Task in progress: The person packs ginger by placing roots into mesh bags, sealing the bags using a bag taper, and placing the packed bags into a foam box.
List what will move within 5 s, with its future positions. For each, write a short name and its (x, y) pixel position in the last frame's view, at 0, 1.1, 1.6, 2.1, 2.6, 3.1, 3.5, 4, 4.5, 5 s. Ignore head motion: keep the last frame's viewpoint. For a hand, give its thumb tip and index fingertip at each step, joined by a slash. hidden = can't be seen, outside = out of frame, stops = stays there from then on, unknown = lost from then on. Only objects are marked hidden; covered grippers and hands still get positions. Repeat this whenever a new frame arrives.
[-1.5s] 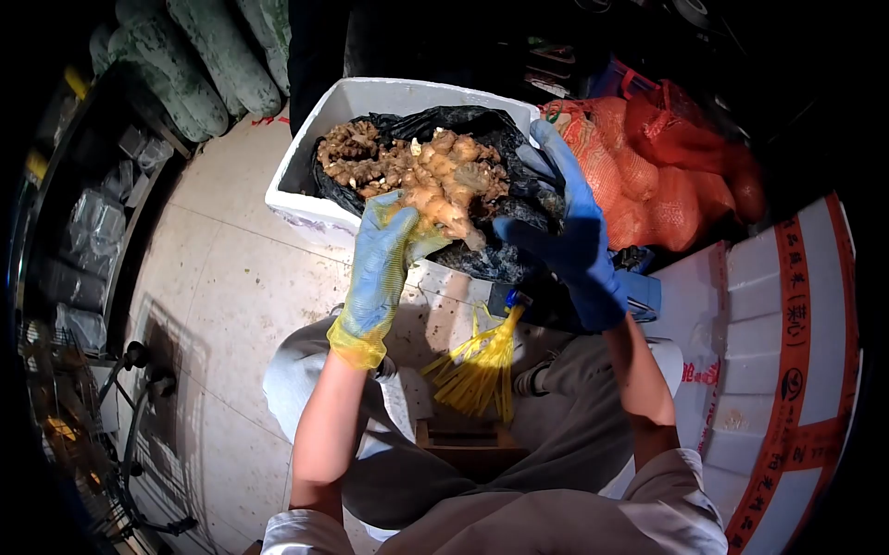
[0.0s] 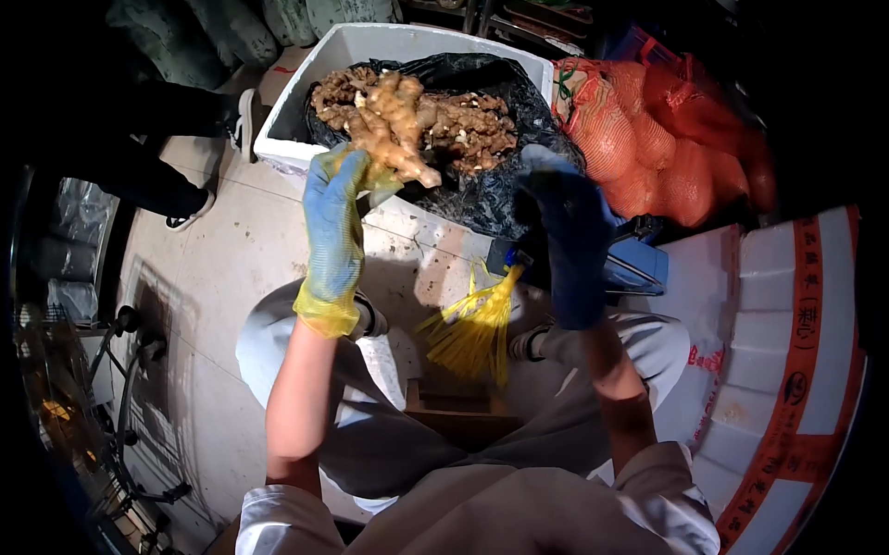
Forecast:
large ginger root: (390, 128) (376, 148) (327, 121) (293, 106) (455, 142) (506, 192) (483, 184) (351, 141) (378, 150) (389, 107)
yellow mesh bag: (335, 239) (334, 230) (298, 230) (273, 233) (356, 233) (420, 244) (400, 244) (316, 201) (342, 186) (340, 201)
left hand: (354, 158)/(363, 148) (349, 202)/(341, 164) (292, 199)/(298, 163) (264, 156)/(276, 145) (394, 154)/(411, 146) (471, 196)/(479, 176) (448, 189)/(450, 181) (320, 157)/(320, 153) (343, 154)/(344, 153) (354, 137)/(352, 122)
right hand: (531, 196)/(536, 168) (462, 321)/(469, 315) (462, 313)/(469, 309) (525, 63)/(540, 47) (573, 128)/(555, 100) (528, 176)/(535, 179) (577, 108)/(559, 113) (487, 98)/(487, 95) (483, 109)/(486, 103) (498, 50)/(485, 47)

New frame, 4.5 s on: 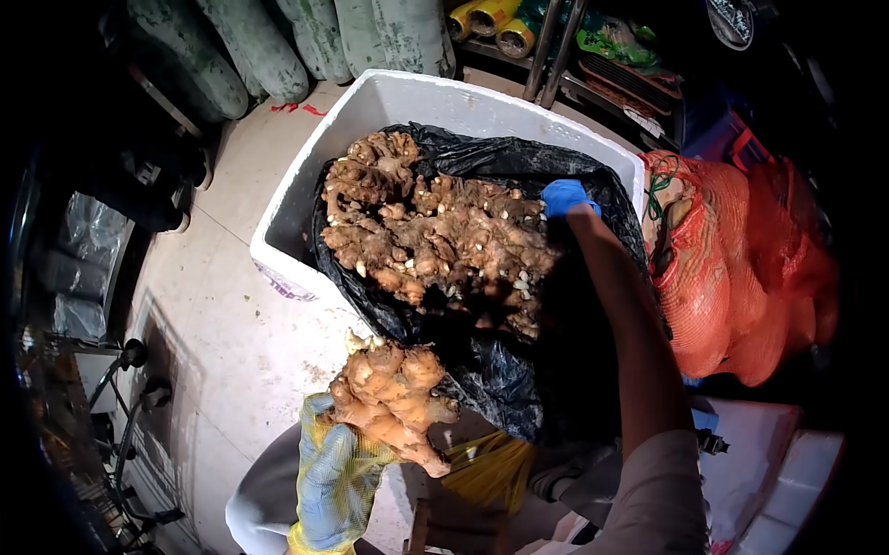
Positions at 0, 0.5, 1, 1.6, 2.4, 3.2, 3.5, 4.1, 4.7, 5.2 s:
large ginger root: (393, 400) (404, 456) (511, 530) (542, 539) outside outside outside outside outside outside
small ginger piece: hidden (612, 235) (592, 459) (621, 471) hidden hidden hidden hidden hidden hidden
yellow mesh bag: (338, 479) (335, 543) outside outside outside outside outside outside outside outside
left hand: (335, 427)/(344, 383) (343, 495)/(338, 440) outside/(452, 500) outside/(533, 491) outside outside outside outside outside outside/(544, 546)
right hand: (549, 213)/(552, 203) (628, 230)/(598, 200) (556, 510)/(601, 445) (580, 515)/(615, 466) (590, 544)/(564, 533) outside outside outside (497, 536)/(487, 525) outside/(529, 554)

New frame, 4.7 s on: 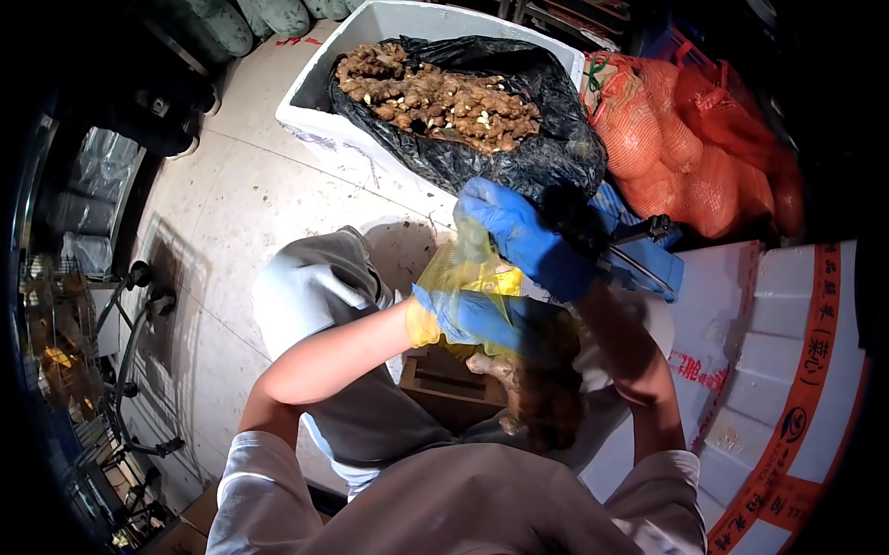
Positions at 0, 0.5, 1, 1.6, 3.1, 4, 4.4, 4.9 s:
large ginger root: (535, 393) (509, 230) (491, 122) (528, 140) (524, 196) (517, 212) (504, 230) (491, 266)
small ginger piece: hidden hidden (535, 127) (580, 144) hidden hidden hidden hidden
yellow mesh bag: (475, 289) (450, 216) (451, 175) (492, 183) (528, 205) (521, 216) (504, 222) (505, 240)
left hand: (527, 330)/(551, 321) (462, 192)/(497, 179) (455, 136)/(454, 102) (490, 160)/(477, 104) (482, 203)/(487, 186) (479, 202)/(477, 209) (442, 186)/(439, 199) (432, 176)/(428, 192)
right hand: (463, 199)/(456, 204) (509, 227)/(493, 220) (504, 238)/(490, 205) (605, 177)/(615, 185) (567, 168)/(537, 157) (584, 198)/(569, 193) (549, 227)/(560, 224) (593, 247)/(571, 239)

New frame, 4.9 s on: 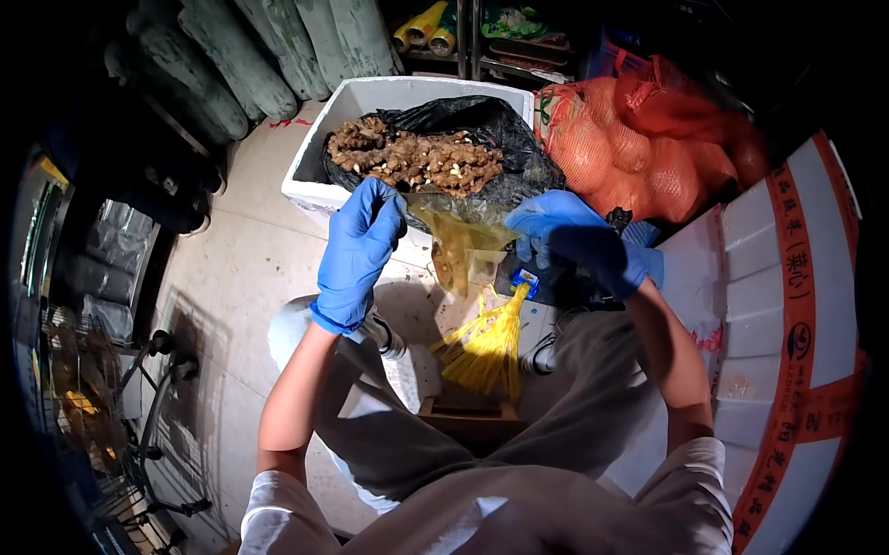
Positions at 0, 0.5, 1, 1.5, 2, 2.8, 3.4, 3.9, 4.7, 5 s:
large ginger root: (453, 259) (484, 256) (520, 298) (504, 318) (508, 329) (525, 308) (510, 316) (547, 301) hidden hidden
yellow mesh bag: (458, 239) (481, 242) (519, 284) (500, 298) (499, 313) (514, 296) (507, 305) (542, 290) (562, 274) (560, 260)
left hand: (399, 202)/(399, 214) (428, 196)/(429, 183) (527, 268)/(538, 251) (488, 196)/(497, 181) (473, 252)/(474, 228) (486, 237)/(490, 231) (537, 272)/(541, 272) (543, 256)/(536, 261) (576, 246)/(576, 247) (572, 233)/(569, 233)
right hand: (527, 230)/(514, 233) (514, 204)/(496, 198) (522, 214)/(500, 210) (529, 274)/(481, 255) (532, 289)/(498, 268) (509, 322)/(535, 258) (498, 322)/(505, 256) (531, 301)/(553, 298) (552, 277)/(571, 280) (545, 264)/(555, 266)

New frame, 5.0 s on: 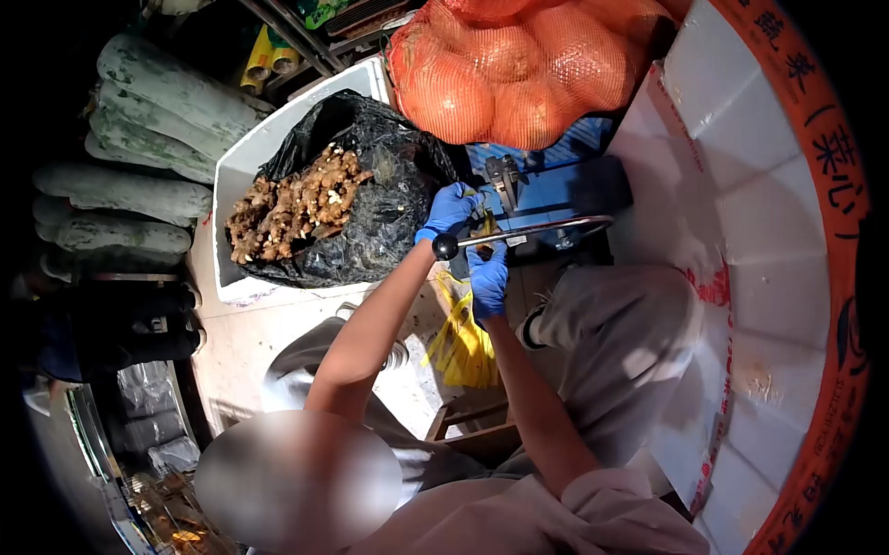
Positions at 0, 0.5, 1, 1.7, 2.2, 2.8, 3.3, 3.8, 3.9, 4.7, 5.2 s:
large ginger root: hidden hidden hidden hidden (498, 286) (429, 410) hidden hidden hidden hidden hidden
yellow mesh bag: (485, 233) (484, 234) (483, 235) (481, 235) (492, 284) (438, 402) hidden hidden hidden hidden hidden
blue bag taper with metal lever: (545, 208) (557, 208) (543, 216) (541, 211) (548, 249) stops
left hand: (482, 196)/(479, 197) (489, 203)/(478, 201) (487, 201)/(480, 199) (482, 200)/(488, 194) (484, 260)/(486, 257) (320, 506)/(392, 399) unknown
right hand: (469, 247)/(486, 239) (474, 250)/(478, 229) (399, 280)/(399, 280) (414, 269)/(415, 256) (542, 285)/(548, 272) (475, 391)/(466, 380) unknown

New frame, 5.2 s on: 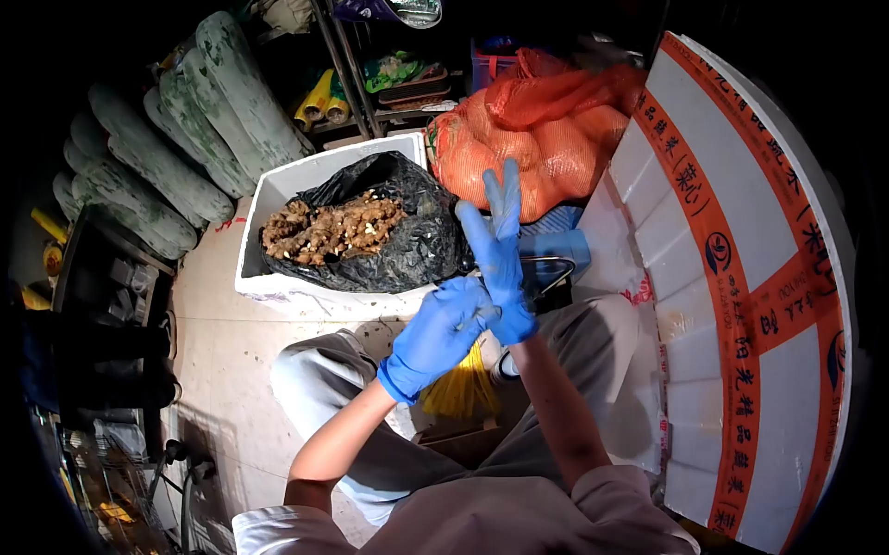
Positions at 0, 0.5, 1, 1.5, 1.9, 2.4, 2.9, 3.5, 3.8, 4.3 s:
left hand: (499, 316)/(485, 315) (487, 313)/(482, 310) (448, 289)/(454, 278) (446, 304)/(447, 287) (436, 292)/(439, 272) (443, 305)/(453, 304) (457, 319)/(457, 324) (471, 330)/(471, 332) (461, 299)/(465, 310) (321, 254)/(345, 224)
right hand: (481, 214)/(500, 171) (496, 217)/(422, 210) (485, 240)/(437, 225) (464, 258)/(429, 241) (434, 267)/(431, 229) (476, 228)/(443, 208) (432, 227)/(414, 214) (406, 245)/(407, 212) (413, 265)/(406, 251) (387, 360)/(390, 336)

